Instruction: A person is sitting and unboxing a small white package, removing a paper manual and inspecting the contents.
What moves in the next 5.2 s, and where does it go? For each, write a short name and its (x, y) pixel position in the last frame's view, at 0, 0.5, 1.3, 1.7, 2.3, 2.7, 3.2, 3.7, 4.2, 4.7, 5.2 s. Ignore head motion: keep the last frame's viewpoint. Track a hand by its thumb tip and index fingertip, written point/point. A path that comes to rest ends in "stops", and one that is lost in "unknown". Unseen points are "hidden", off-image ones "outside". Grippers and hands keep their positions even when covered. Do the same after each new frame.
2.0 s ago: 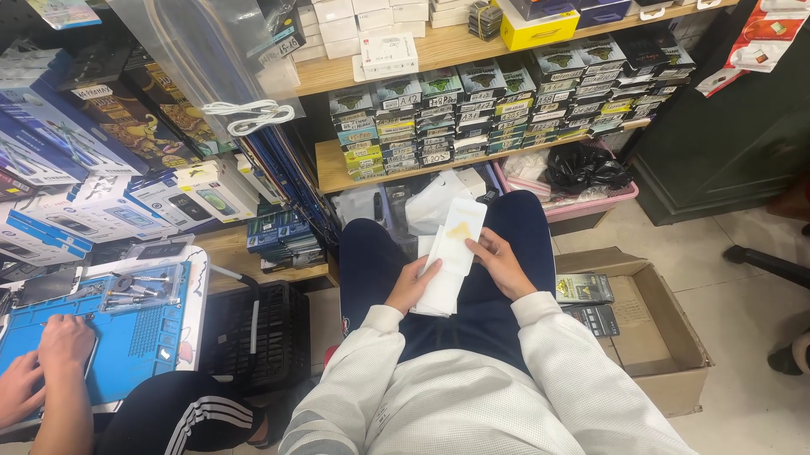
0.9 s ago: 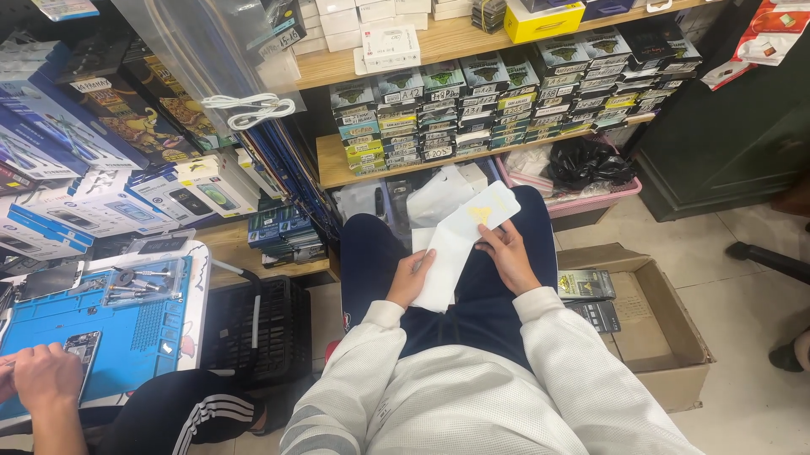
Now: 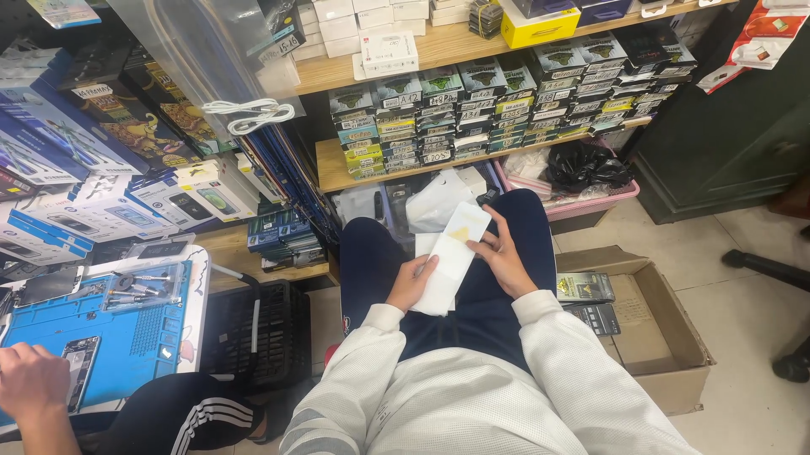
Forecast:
white paper sleeve: (444, 274) (440, 275) (618, 313) hidden hidden hidden hidden hidden hidden hidden hidden
white screen protector with yellow logo: hidden hidden hidden hidden hidden hidden hidden hidden hidden (474, 233) (495, 215)
white paper sleeve: (424, 244) (424, 244) (433, 268) (433, 267) (430, 267) (441, 272) (449, 259) (451, 262) (451, 267) (449, 270) (440, 262)
flat white package with gray panel: hidden hidden (430, 306) (430, 305) (428, 306) (433, 309) (427, 282) (430, 289) stops
left hand: (438, 256)/(443, 259) (434, 254)/(439, 256) (425, 253)/(444, 258) (424, 251)/(444, 257) (425, 261)/(440, 254) (440, 262)/(445, 252) (437, 257)/(435, 241) (446, 267)/(444, 261) (450, 268)/(449, 266) (448, 268)/(449, 270) (434, 258)/(434, 260)
right hand: (468, 242)/(482, 208) (455, 258)/(454, 242) (650, 316)/(656, 315) (609, 367)/(607, 366) (580, 244)/(583, 240) (455, 249)/(456, 237) (471, 241)/(472, 224) (480, 233)/(474, 239) (477, 233)/(470, 237) (498, 220)/(489, 221) (524, 215)/(517, 208)

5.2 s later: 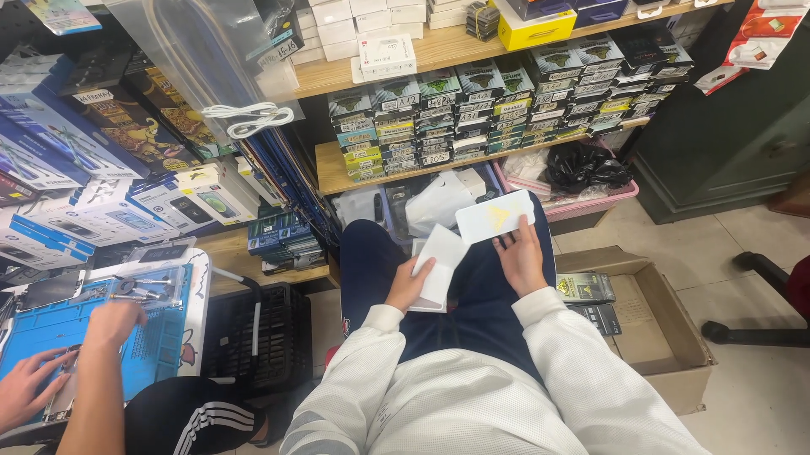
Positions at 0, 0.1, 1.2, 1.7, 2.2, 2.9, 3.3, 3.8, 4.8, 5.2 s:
white screen protector with yellow logo: (495, 216) (496, 217) (456, 231) (466, 235) (464, 234) (471, 237) (465, 236) (469, 239) (461, 232) (449, 228)
left hand: (433, 259)/(433, 262) (430, 258)/(429, 261) (434, 256)/(438, 265) (439, 261)/(442, 268) (440, 260)/(444, 269) (443, 263)/(445, 273) (442, 259)/(444, 272) (442, 262)/(444, 274) (436, 257)/(439, 268) (429, 253)/(437, 262)
right hand: (524, 216)/(517, 209) (525, 215)/(518, 207) (442, 264)/(429, 247) (479, 232)/(479, 212) (440, 267)/(429, 252) (470, 234)/(475, 207) (440, 272)/(428, 251) (471, 232)/(482, 202) (466, 240)/(466, 218) (444, 272)/(432, 260)

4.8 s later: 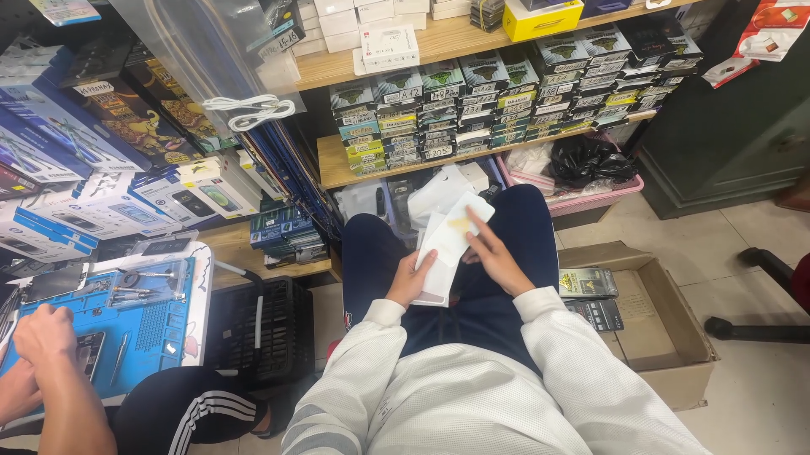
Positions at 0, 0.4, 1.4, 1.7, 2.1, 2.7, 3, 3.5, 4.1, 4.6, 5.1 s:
right hand: (468, 233)/(467, 211) (445, 266)/(433, 253) (448, 261)/(440, 243) (450, 264)/(436, 255) (471, 233)/(465, 218) (445, 256)/(436, 230) (451, 250)/(441, 235) (449, 240)/(447, 216) (465, 234)/(469, 205) (445, 260)/(437, 241) (478, 226)/(481, 202)

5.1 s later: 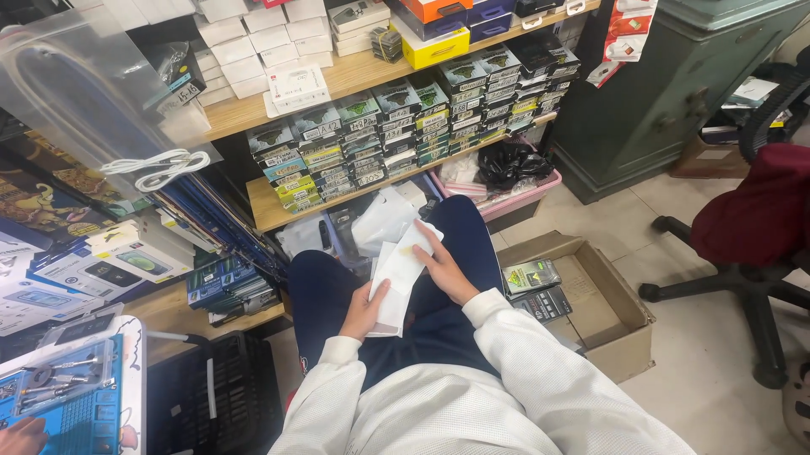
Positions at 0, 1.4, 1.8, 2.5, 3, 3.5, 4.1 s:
white screen protector with yellow logo: (415, 249) (390, 241) (398, 236) (400, 238) (412, 238) (414, 242) (418, 243)
left hand: (389, 278)/(394, 293) (375, 272)/(383, 281) (383, 269)/(392, 275) (386, 268)/(393, 273) (391, 271)/(398, 281) stops
right hand: (414, 246)/(414, 222) (387, 283)/(374, 269) (401, 271)/(390, 276) (396, 266)/(386, 248) (409, 252)/(402, 234) (412, 252)/(412, 225) (410, 250)/(408, 230)

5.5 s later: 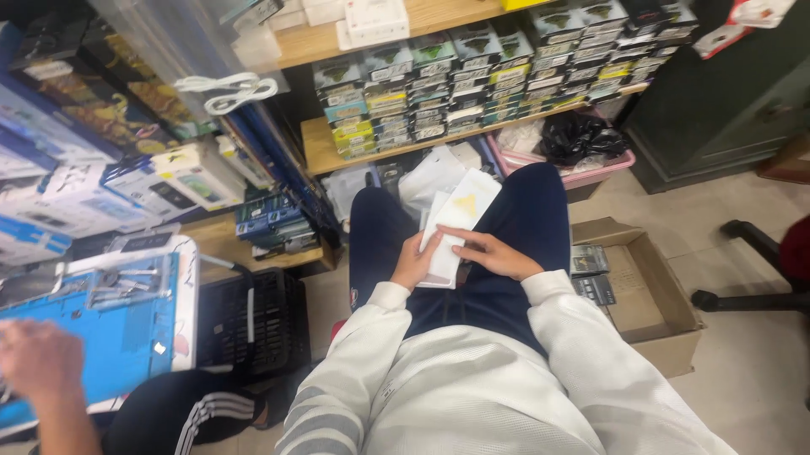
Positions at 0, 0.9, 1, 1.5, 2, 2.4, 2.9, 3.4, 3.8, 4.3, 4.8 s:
white screen protector with yellow logo: (467, 205) (455, 198) (453, 198) (461, 199) (476, 206) (473, 206) (481, 209) (475, 204) (461, 222) (505, 190) (493, 192)
white paper sleeve: (444, 238) (436, 235) (435, 235) (441, 235) (452, 239) (449, 240) (454, 241) (450, 242) (442, 256) stops
flat white package with gray panel: (433, 272) (433, 269) (432, 269) (435, 269) (436, 274) (436, 274) (435, 275) (433, 274) (426, 229) (430, 227) (432, 226)
right hand: (447, 247)/(437, 227) (455, 245)/(445, 228) (454, 250)/(444, 234) (461, 233)/(449, 223) (478, 209)/(488, 181) (452, 246)/(439, 226) (491, 200)/(515, 172) (471, 215)/(470, 204) (458, 230)/(456, 219) (507, 200)/(514, 185) (492, 203)/(499, 191)

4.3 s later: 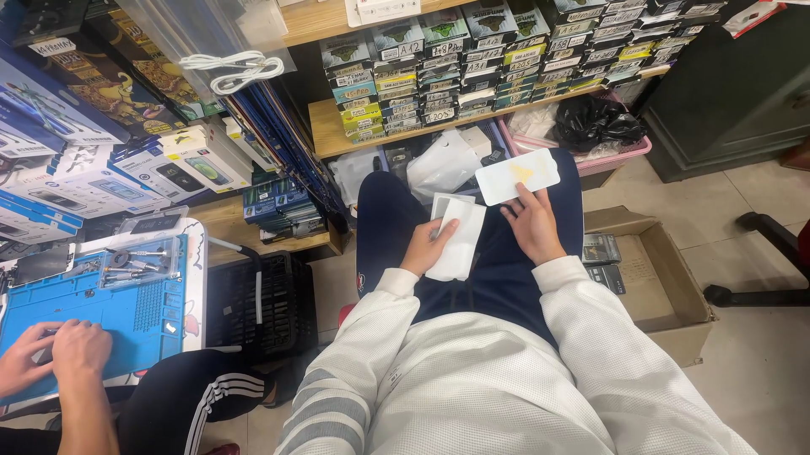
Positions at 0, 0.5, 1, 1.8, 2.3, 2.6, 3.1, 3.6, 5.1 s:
white screen protector with yellow logo: (518, 176) (505, 178) (500, 180) (486, 190) (489, 187) hidden hidden hidden hidden
white paper sleeve: (456, 240) (457, 241) (459, 239) (459, 238) (459, 236) (461, 226) (470, 225) (662, 220) hidden
flat white package with gray panel: (439, 212) (441, 212) (442, 211) (443, 210) (443, 211) (439, 211) (443, 236) stops
left hand: (461, 220)/(462, 230) (462, 222)/(462, 234) (462, 223)/(463, 233) (459, 222)/(462, 222) (460, 224)/(461, 220) (457, 220)/(458, 218) (447, 211)/(450, 213) (450, 218)/(467, 223) (454, 225)/(454, 201)
right hand: (519, 186)/(527, 170) (504, 189)/(511, 177) (499, 190)/(499, 177) (485, 201)/(490, 177) (490, 200)/(516, 161) (477, 211)/(485, 181) (489, 206)/(492, 185) (695, 228)/(705, 226) (506, 186)/(500, 177)

